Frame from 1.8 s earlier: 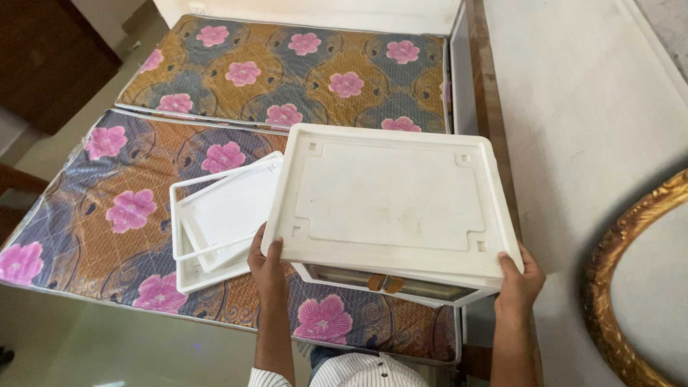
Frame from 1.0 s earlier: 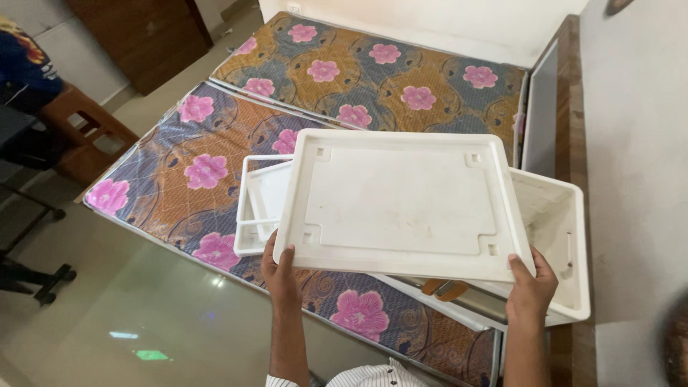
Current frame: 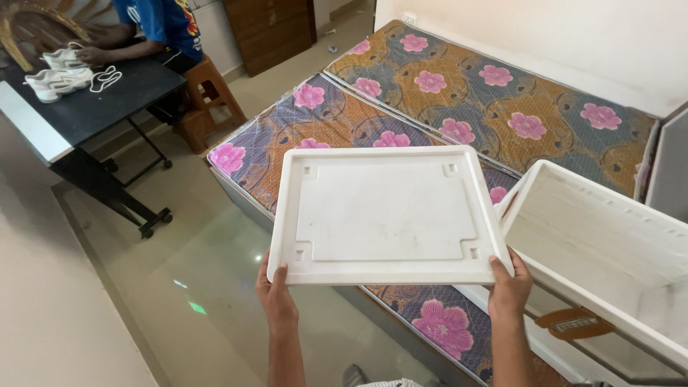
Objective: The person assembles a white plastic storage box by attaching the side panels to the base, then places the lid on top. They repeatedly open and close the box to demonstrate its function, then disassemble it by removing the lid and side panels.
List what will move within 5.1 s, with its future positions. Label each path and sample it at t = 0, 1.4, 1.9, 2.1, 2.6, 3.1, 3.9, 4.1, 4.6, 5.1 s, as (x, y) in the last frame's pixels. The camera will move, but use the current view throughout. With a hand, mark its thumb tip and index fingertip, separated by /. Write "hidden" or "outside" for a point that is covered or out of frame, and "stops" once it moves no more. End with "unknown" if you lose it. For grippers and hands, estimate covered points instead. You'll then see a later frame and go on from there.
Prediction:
white plastic box lid: (385, 214) (309, 212) (307, 192) (316, 184) (327, 172) (319, 155) (347, 154) (357, 164) (363, 175) (357, 172)
left hand: (283, 264)/(276, 247) (216, 284)/(204, 272) (225, 247)/(213, 237) (238, 235)/(226, 225) (254, 213)/(244, 204) (245, 183)/(237, 176) (279, 163)/(275, 159) (291, 170)/(290, 167) (303, 178)/(299, 174) (296, 176)/(297, 171)
right hand: (493, 258)/(500, 245) (401, 216)/(405, 206) (395, 193)/(398, 183) (401, 183)/(405, 173) (407, 170)/(411, 161) (391, 153)/(395, 145) (404, 158)/(411, 153) (411, 166)/(420, 163) (416, 171)/(425, 169) (398, 176)/(402, 173)

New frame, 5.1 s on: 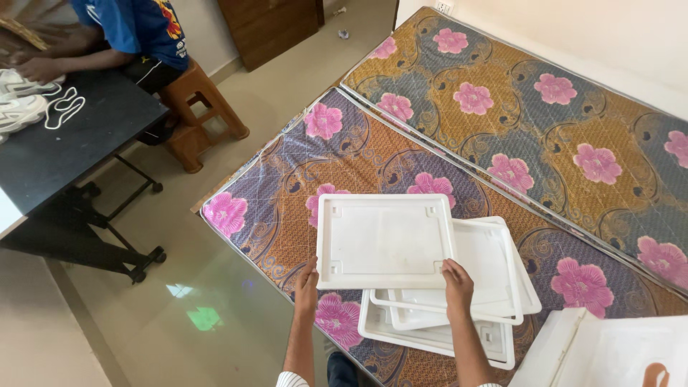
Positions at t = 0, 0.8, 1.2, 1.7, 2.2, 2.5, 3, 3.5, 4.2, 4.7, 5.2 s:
left hand: (314, 270)/(315, 257) (308, 333)/(309, 308) (288, 371)/(293, 334) outside outside outside outside outside outside outside outside
right hand: (445, 269)/(448, 259) (437, 304)/(431, 289) (443, 337)/(426, 311) outside/(427, 382) outside outside outside outside outside outside outside

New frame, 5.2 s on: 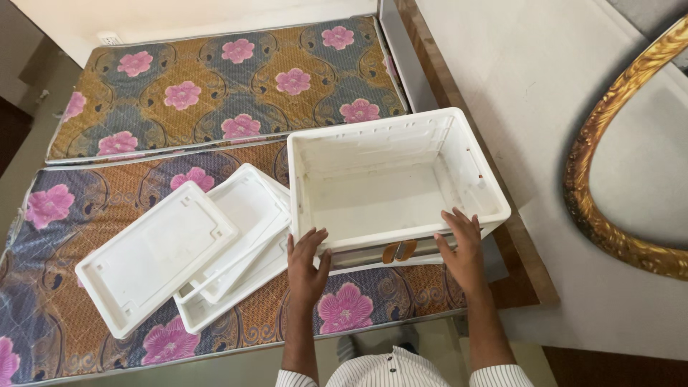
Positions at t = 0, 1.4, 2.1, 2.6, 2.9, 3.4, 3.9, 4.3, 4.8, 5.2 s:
box door panel with brown handles: (399, 252) (405, 251) (406, 249) (407, 250) (408, 249) (413, 244) stops
left hand: (328, 250)/(326, 235) (334, 247)/(331, 239) (335, 242)/(331, 234) (332, 242)/(330, 233) (332, 238)/(332, 234) (313, 234)/(285, 221) (312, 231)/(287, 221) (309, 228)/(288, 222) (305, 228)/(294, 217) (303, 234)/(291, 220)
right hand: (435, 234)/(441, 213) (442, 228)/(441, 220) (442, 223)/(443, 217) (445, 231)/(448, 217) (457, 230)/(480, 206) (461, 226)/(516, 196) (495, 201)/(523, 181) (497, 191)/(508, 183) (500, 197)/(498, 180) (503, 189)/(502, 179)

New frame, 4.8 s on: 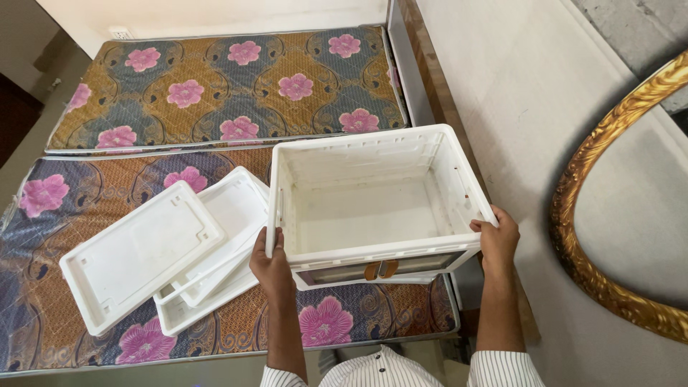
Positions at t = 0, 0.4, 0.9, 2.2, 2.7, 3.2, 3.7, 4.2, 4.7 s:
white rectangular rim frame: (375, 190) (375, 191) (376, 190) (376, 188) (378, 188) (372, 174) (378, 181) (378, 174) (370, 180)
left hand: (279, 238)/(270, 225) (277, 243)/(267, 228) (277, 243)/(267, 226) (278, 243)/(269, 225) (281, 245)/(269, 228) (273, 223)/(260, 204) (280, 236)/(268, 218) (278, 237)/(266, 221) (274, 254)/(260, 237)
right hand: (482, 224)/(482, 205) (485, 216)/(486, 205) (486, 217)/(487, 207) (485, 206)/(486, 194) (483, 212)/(486, 196) (481, 206)/(484, 195) (483, 211)/(487, 195) (483, 213)/(488, 191) (479, 204)/(483, 184)

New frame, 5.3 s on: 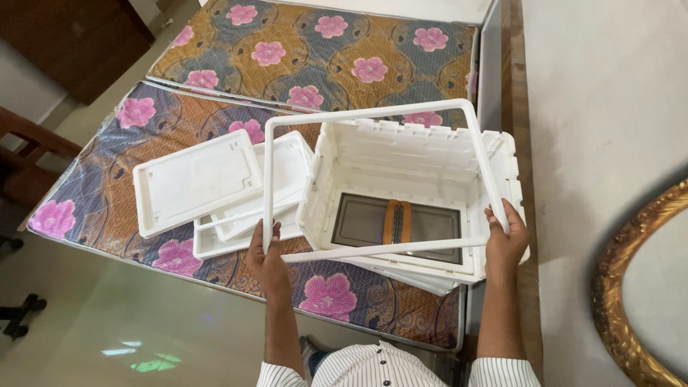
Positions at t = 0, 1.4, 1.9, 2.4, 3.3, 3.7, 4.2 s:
white rectangular rim frame: (380, 178) (207, 181) (195, 175) (208, 162) (238, 168) (242, 169) (251, 177)
left hand: (275, 239)/(263, 220) (86, 277)/(69, 261) (78, 258)/(61, 242) (106, 225)/(91, 210) (153, 202)/(148, 194) (167, 201)/(159, 192) (178, 192)/(169, 186)
right hand: (492, 219)/(500, 200) (302, 183)/(302, 165) (287, 173)/(288, 157) (294, 162)/(299, 150) (300, 163)/(306, 153) (287, 163)/(300, 156) (293, 166)/(306, 168)

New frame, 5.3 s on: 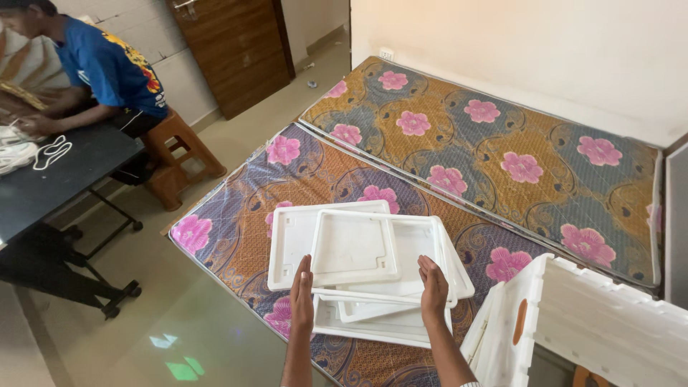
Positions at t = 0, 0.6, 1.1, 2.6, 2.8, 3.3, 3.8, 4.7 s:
left hand: (303, 273)/(305, 257) (276, 305)/(285, 278) (248, 349)/(263, 321) outside outside outside outside outside/(543, 370)
right hand: (435, 266)/(426, 257) (419, 285)/(406, 266) (396, 345)/(387, 320) outside outside outside outside outside

